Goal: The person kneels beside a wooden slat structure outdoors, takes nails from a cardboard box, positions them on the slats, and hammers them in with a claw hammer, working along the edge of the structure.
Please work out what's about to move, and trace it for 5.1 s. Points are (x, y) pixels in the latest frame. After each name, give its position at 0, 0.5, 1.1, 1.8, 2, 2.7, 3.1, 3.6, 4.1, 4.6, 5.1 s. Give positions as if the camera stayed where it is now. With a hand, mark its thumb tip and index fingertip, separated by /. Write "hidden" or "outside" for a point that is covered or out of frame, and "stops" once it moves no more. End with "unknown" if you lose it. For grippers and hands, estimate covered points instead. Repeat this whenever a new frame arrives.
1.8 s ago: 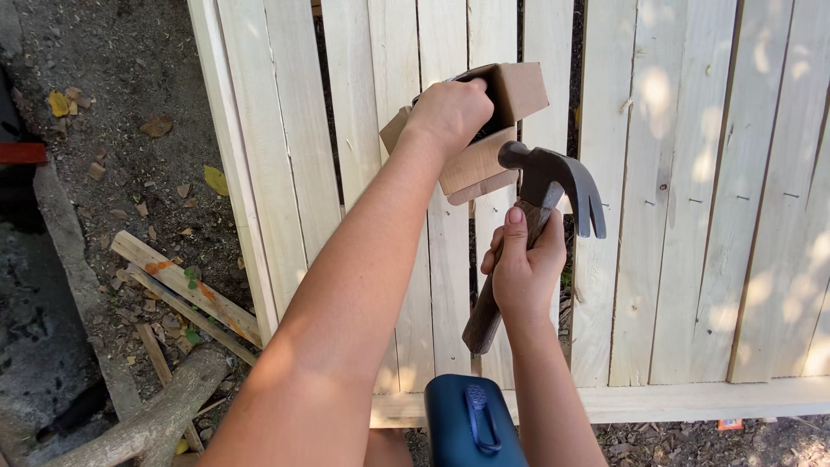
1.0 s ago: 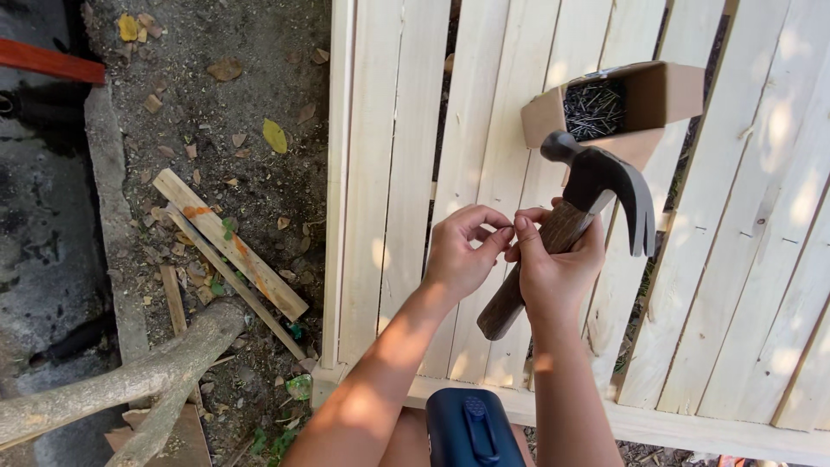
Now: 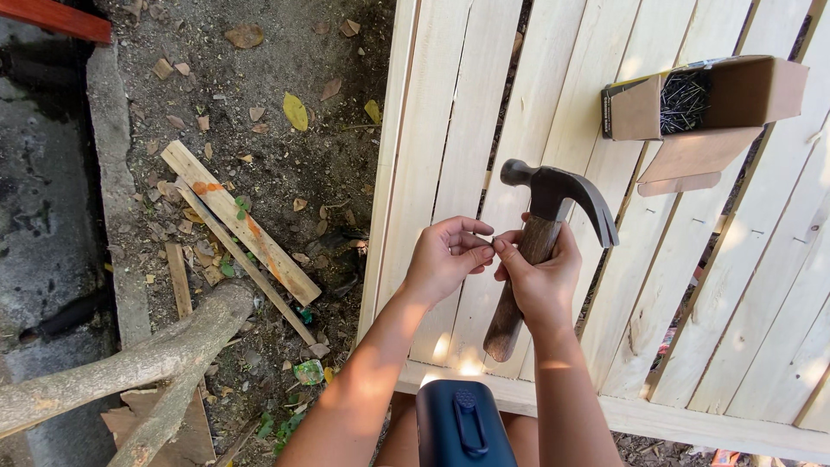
claw hammer with wooden handle: (538, 239) (528, 239) (512, 230) (601, 234) (665, 227) (548, 240) (499, 241) (504, 257) (506, 257) (512, 250) (501, 227)
small steel nail: (490, 243) (481, 245) (474, 235) (547, 238) (603, 224) (501, 244) (440, 169) (449, 170) (450, 171) (461, 175) (464, 176)
left hand: (491, 249)/(492, 233) (481, 253)/(487, 230) (474, 246)/(473, 241) (581, 146)/(572, 141) (661, 114)/(647, 103) (499, 244)/(495, 230) (442, 173)/(437, 170) (451, 173)/(445, 173) (449, 171)/(447, 173) (461, 176)/(456, 177) (462, 175)/(461, 176)
right hand: (500, 240)/(522, 218) (492, 244)/(513, 221) (479, 237)/(498, 215) (558, 232)/(586, 215) (616, 217)/(653, 203) (514, 236)/(533, 219) (476, 234)/(486, 239) (482, 247)/(491, 250) (484, 247)/(492, 249) (488, 238)/(499, 245) (478, 212)/(484, 209)

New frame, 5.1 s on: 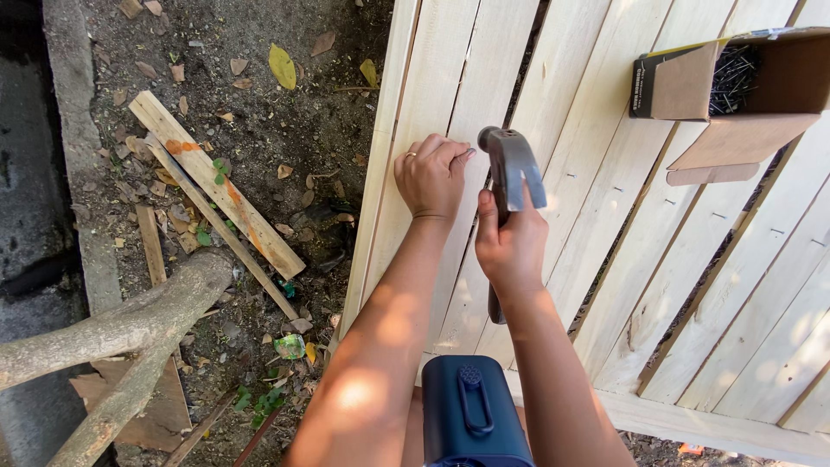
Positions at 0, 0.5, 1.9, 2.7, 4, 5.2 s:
claw hammer with wooden handle: (508, 210) (513, 203) (671, 250) (689, 231) (490, 211) (492, 203)
small steel nail: (469, 150) (449, 148) stops
left hand: (468, 150)/(466, 151) (458, 201)/(421, 136) (591, 76)/(601, 79) (670, 92)/(710, 75) (412, 136)/(409, 131) (422, 140)/(418, 140)
right hand: (485, 192)/(492, 189) (491, 200)/(497, 189) (666, 228)/(652, 239) (689, 204)/(668, 213) (472, 192)/(476, 196) (471, 187)/(476, 186)

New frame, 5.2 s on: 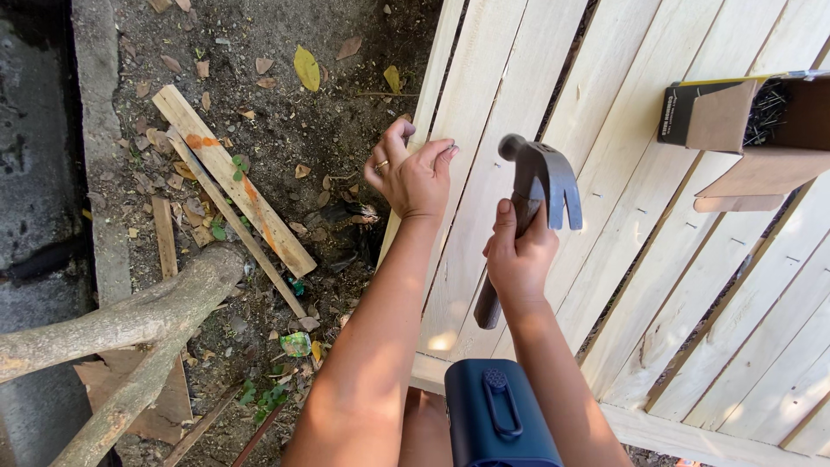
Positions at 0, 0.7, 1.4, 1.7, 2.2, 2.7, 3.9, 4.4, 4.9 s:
claw hammer with wooden handle: (523, 218) (502, 216) (527, 218) (505, 207) (577, 311) (559, 298) (540, 290) (557, 277) (583, 259)
small steel nail: hidden hidden hidden hidden hidden hidden (601, 202) (484, 221) hidden
left hand: (454, 150)/(449, 150) (462, 162)/(436, 120) (449, 178)/(411, 151) (447, 182)/(412, 152) (489, 240)/(493, 211) (662, 154)/(701, 143) (605, 206)/(588, 212) (493, 215)/(485, 231) (446, 291)/(437, 290)
right hand: (504, 201)/(507, 200) (481, 205)/(488, 194) (495, 222)/(505, 193) (485, 198)/(496, 184) (584, 269)/(575, 290) (570, 253)/(556, 274) (557, 253)/(541, 267) (555, 237)/(561, 248) (555, 227)/(579, 223)

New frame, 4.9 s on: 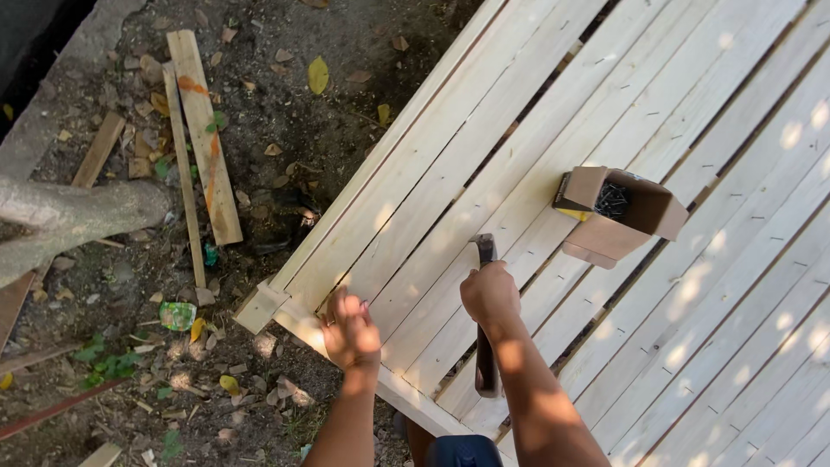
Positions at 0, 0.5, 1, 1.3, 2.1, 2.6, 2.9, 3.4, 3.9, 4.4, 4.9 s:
claw hammer with wooden handle: (488, 305) (428, 265) (448, 236) (440, 218) (377, 224) (382, 228) (383, 230) (385, 228) (339, 242) (318, 247) (329, 249)
small steel nail: hidden hidden hidden hidden (255, 282) (254, 253) (261, 256) stops
left hand: (369, 302)/(362, 298) (369, 302)/(360, 303) (369, 287)/(360, 287) (362, 271)/(352, 272) (255, 281)/(252, 280) (259, 260)/(265, 259) (262, 263)/(269, 261) (264, 263)/(270, 260) (265, 260)/(272, 259) (264, 265)/(268, 263) (265, 269)/(265, 265)
right hand: (474, 271)/(493, 277) (411, 264)/(422, 249) (424, 234)/(427, 220) (416, 215)/(431, 211) (349, 223)/(369, 213) (355, 228)/(373, 219) (356, 230)/(374, 222) (358, 226)/(375, 218) (313, 245)/(323, 236) (290, 253)/(297, 236) (297, 252)/(310, 239)

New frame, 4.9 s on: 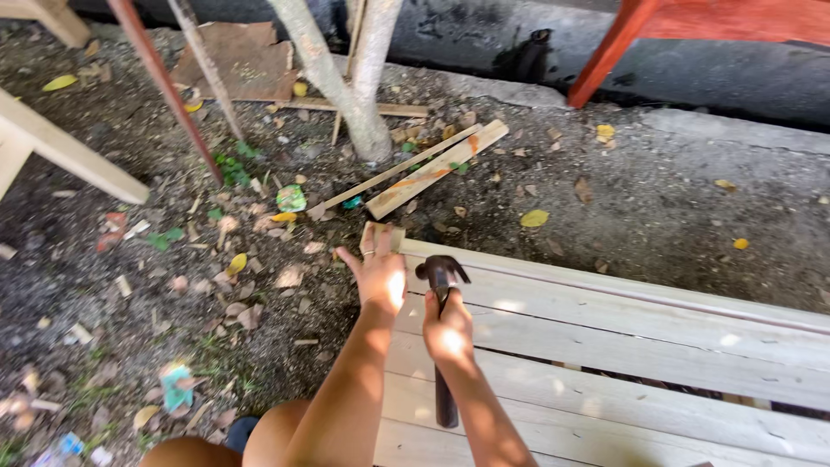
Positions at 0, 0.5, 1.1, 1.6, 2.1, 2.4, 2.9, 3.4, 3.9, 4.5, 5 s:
left hand: (393, 275)/(397, 273) (402, 275)/(401, 282) (406, 277)/(407, 282) (407, 282)/(407, 282) (403, 284)/(404, 282) (405, 275)/(406, 275) (403, 292)/(372, 247) (410, 292)/(384, 282) (402, 286)/(385, 278) (403, 285)/(387, 279) (400, 272)/(392, 282)
right hand: (428, 293)/(440, 299) (437, 307)/(448, 311) (440, 308)/(451, 314) (439, 307)/(451, 311) (438, 305)/(448, 311) (438, 302)/(449, 312) (438, 303)/(448, 311) (439, 303)/(450, 311) (439, 298)/(451, 304) (424, 285)/(434, 291) (433, 290)/(449, 294)

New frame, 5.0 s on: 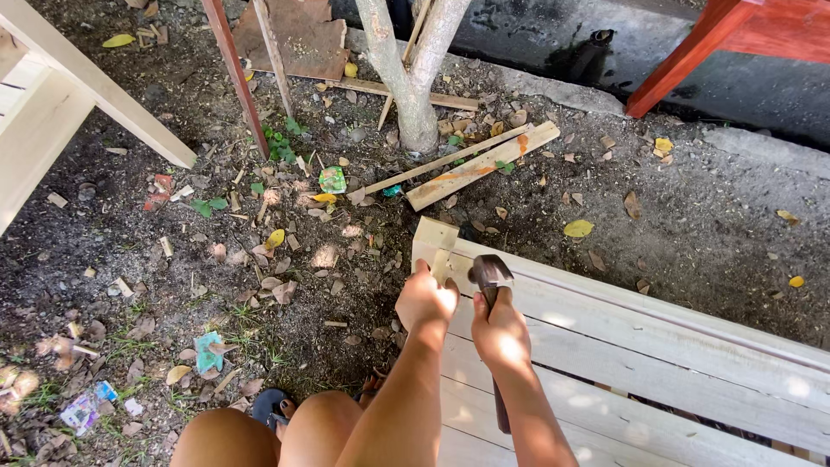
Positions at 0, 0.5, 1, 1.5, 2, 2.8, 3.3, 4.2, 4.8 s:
claw hammer with wooden handle: (494, 322) (502, 322) (490, 320) (493, 319) (488, 310) (496, 306) (500, 314) (484, 313) (518, 379)
left hand: (443, 272)/(433, 281) (446, 273)/(428, 277) (450, 270)/(428, 277) (448, 273)/(426, 277) (446, 283)/(430, 280) (442, 288)/(430, 284) (442, 290)/(429, 284) (443, 287)/(431, 284) (443, 292)/(422, 259)
right hand: (477, 295)/(492, 302) (489, 298)/(497, 299) (475, 297)/(483, 306) (477, 294)/(486, 293) (470, 285)/(484, 290) (483, 286)/(490, 294) (488, 296)/(490, 306) (465, 290)/(481, 288) (506, 350)/(520, 357)

